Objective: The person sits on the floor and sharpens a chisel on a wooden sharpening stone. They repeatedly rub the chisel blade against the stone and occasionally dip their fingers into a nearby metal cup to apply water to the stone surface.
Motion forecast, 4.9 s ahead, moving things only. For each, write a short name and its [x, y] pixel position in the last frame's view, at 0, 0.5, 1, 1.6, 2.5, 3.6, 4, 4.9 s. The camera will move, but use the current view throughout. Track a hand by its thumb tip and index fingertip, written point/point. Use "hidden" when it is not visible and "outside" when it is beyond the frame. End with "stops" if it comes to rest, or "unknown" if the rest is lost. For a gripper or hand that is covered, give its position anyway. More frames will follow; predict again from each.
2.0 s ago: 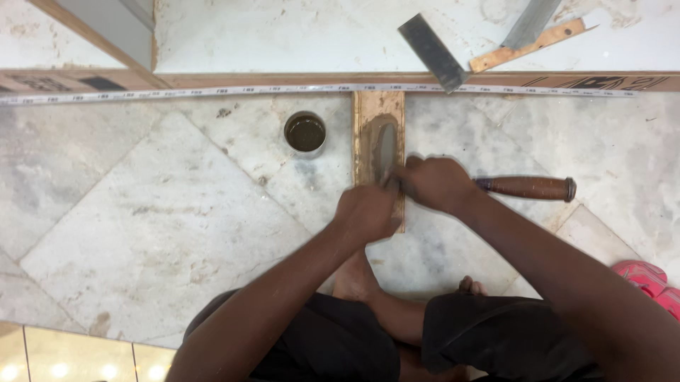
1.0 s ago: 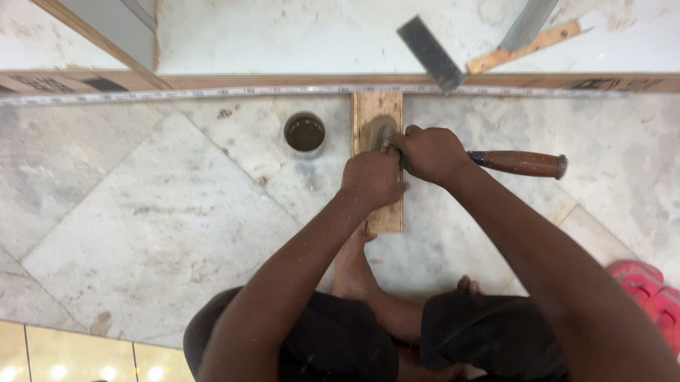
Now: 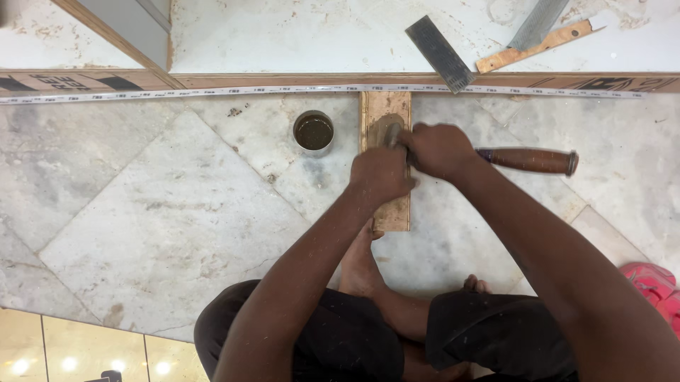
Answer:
wide chisel with brown wooden handle: [482, 155] [480, 169] [487, 181] [470, 166] [441, 310] [444, 328] [448, 320] [457, 347]
left hand: [413, 192]/[399, 172] [409, 201]/[394, 178] [409, 213]/[397, 182] [398, 161]/[377, 130] [432, 268]/[422, 260] [431, 261]/[416, 243] [380, 251]/[448, 236] [371, 243]/[473, 266]
right hand: [410, 157]/[407, 146] [406, 165]/[404, 157] [410, 185]/[404, 173] [431, 135]/[434, 122] [500, 262]/[440, 235] [452, 289]/[437, 251] [511, 288]/[456, 253] [520, 316]/[455, 265]

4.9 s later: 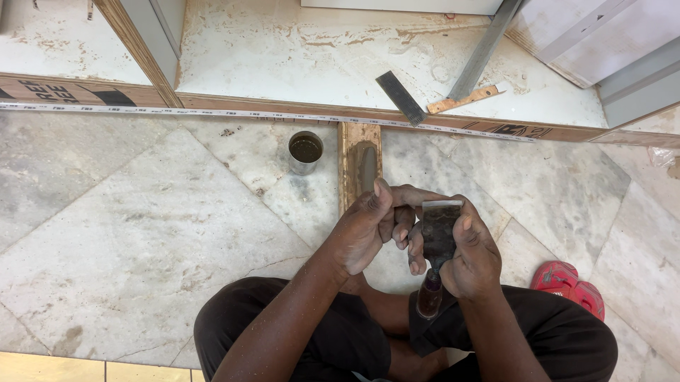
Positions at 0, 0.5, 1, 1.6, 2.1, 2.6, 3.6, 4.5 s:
wide chisel with brown wooden handle: [437, 261] [438, 258] [439, 247] [443, 245] [441, 249] [437, 250] [382, 151] [342, 140]
left hand: [376, 179]/[438, 203] [374, 174]/[435, 197] [371, 173]/[435, 193] [348, 191]/[354, 168] [337, 213]/[335, 180] [335, 206]/[333, 203] [259, 127]/[249, 120] [265, 116]/[257, 113]
right hand: [474, 216]/[425, 207] [479, 211]/[432, 204] [476, 211]/[444, 205] [472, 202]/[449, 196] [466, 205]/[444, 204] [457, 202]/[436, 202] [327, 158]/[319, 133] [291, 144]/[300, 140]

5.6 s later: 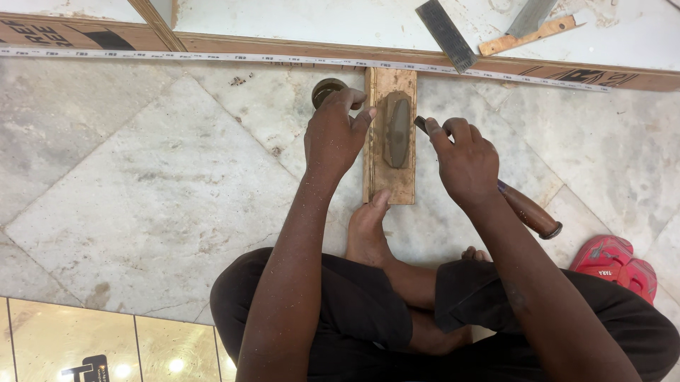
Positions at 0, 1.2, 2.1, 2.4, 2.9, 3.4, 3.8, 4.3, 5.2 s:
wide chisel with brown wooden handle: [489, 179] [452, 189] [457, 189] [450, 197] [455, 196] [485, 158] [481, 155] [481, 145] [476, 135]
left hand: [374, 111]/[361, 101] [379, 122]/[369, 114] [395, 137]/[387, 133] [416, 150]/[400, 160] [380, 119]/[369, 124] [402, 183]/[399, 158] [409, 186]/[396, 148] [413, 182]/[397, 138] [404, 182]/[394, 136]
right hand: [438, 143]/[431, 122] [420, 151]/[423, 136] [454, 131]/[454, 121] [435, 142]/[426, 137] [456, 141]/[432, 146] [413, 159]/[409, 135] [409, 161]/[407, 138] [407, 144]/[406, 129] [404, 147]/[404, 136]

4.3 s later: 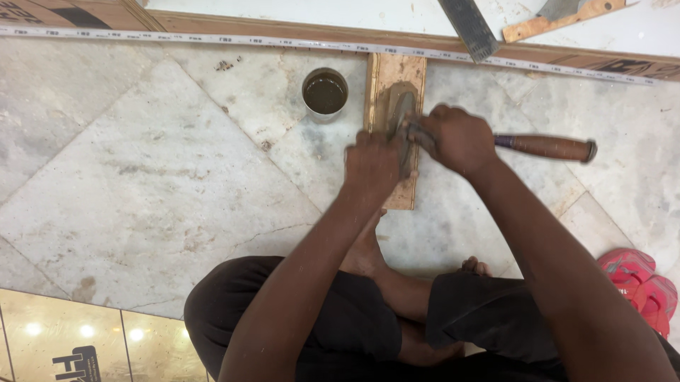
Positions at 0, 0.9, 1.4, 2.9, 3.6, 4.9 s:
wide chisel with brown wooden handle: [497, 141] [493, 129] [493, 133] [494, 127] [497, 131] [490, 159]
left hand: [416, 180]/[402, 128] [407, 179]/[400, 126] [401, 190]/[402, 133] [415, 178]/[394, 122] [416, 180]/[394, 129] [406, 203]/[396, 142]
right hand: [412, 137]/[412, 118] [410, 140]/[410, 126] [415, 135]/[415, 131] [415, 140]/[405, 124] [409, 138]/[408, 118] [408, 165]/[406, 148]

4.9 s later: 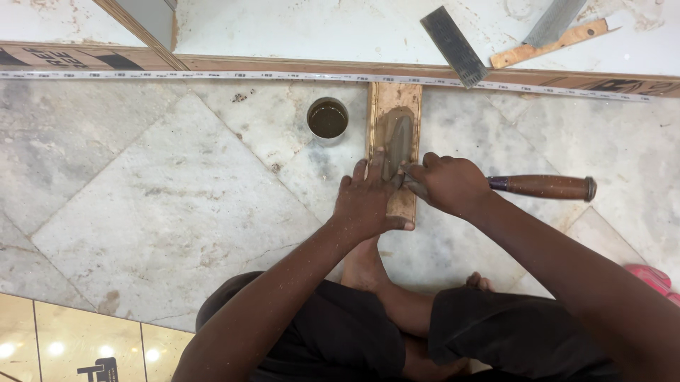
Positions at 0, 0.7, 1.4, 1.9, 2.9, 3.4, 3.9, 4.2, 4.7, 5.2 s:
wide chisel with brown wooden handle: [494, 184] [493, 141] [493, 174] [494, 149] [490, 151] [490, 170] [494, 182] [495, 143] [494, 158] [491, 184]
left hand: [411, 228]/[401, 167] [416, 190]/[404, 129] [406, 205]/[403, 145] [412, 195]/[402, 136] [409, 195]/[402, 138] [405, 218]/[400, 153] [402, 227]/[400, 164] [417, 189]/[407, 124] [408, 207]/[406, 147] [407, 224]/[404, 164]
right hand: [413, 190]/[411, 173] [415, 140]/[416, 127] [419, 170]/[409, 159] [413, 152]/[415, 138] [410, 153]/[414, 138] [414, 172]/[413, 160] [416, 180]/[413, 166] [418, 146]/[415, 134] [417, 162]/[412, 151] [416, 180]/[414, 169]

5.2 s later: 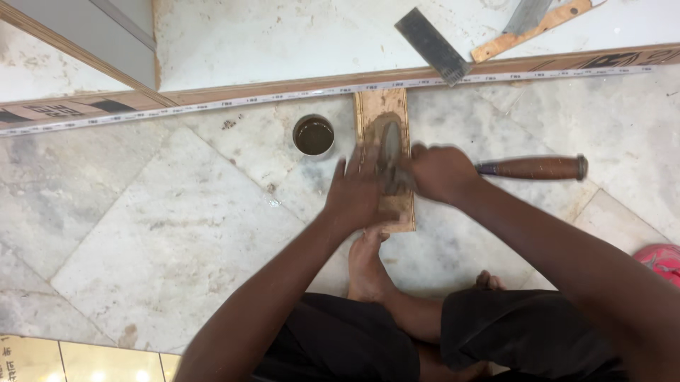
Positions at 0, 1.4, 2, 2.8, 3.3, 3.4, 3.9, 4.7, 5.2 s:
wide chisel with brown wooden handle: [483, 169] [495, 174] [494, 156] [493, 179] [495, 175] [493, 140] [486, 133] [488, 159] [487, 139]
left hand: [402, 218]/[393, 159] [404, 231]/[399, 169] [407, 202]/[398, 143] [406, 224]/[399, 160] [404, 220]/[399, 158] [413, 194]/[400, 135] [412, 184]/[397, 124] [407, 204]/[395, 142] [412, 195]/[396, 136]
right hand: [408, 173]/[405, 163] [411, 187]/[408, 170] [410, 167]/[410, 152] [409, 180]/[407, 164] [412, 178]/[410, 163] [416, 147]/[417, 137] [412, 138]/[410, 126] [408, 159]/[406, 145] [406, 149]/[411, 135]

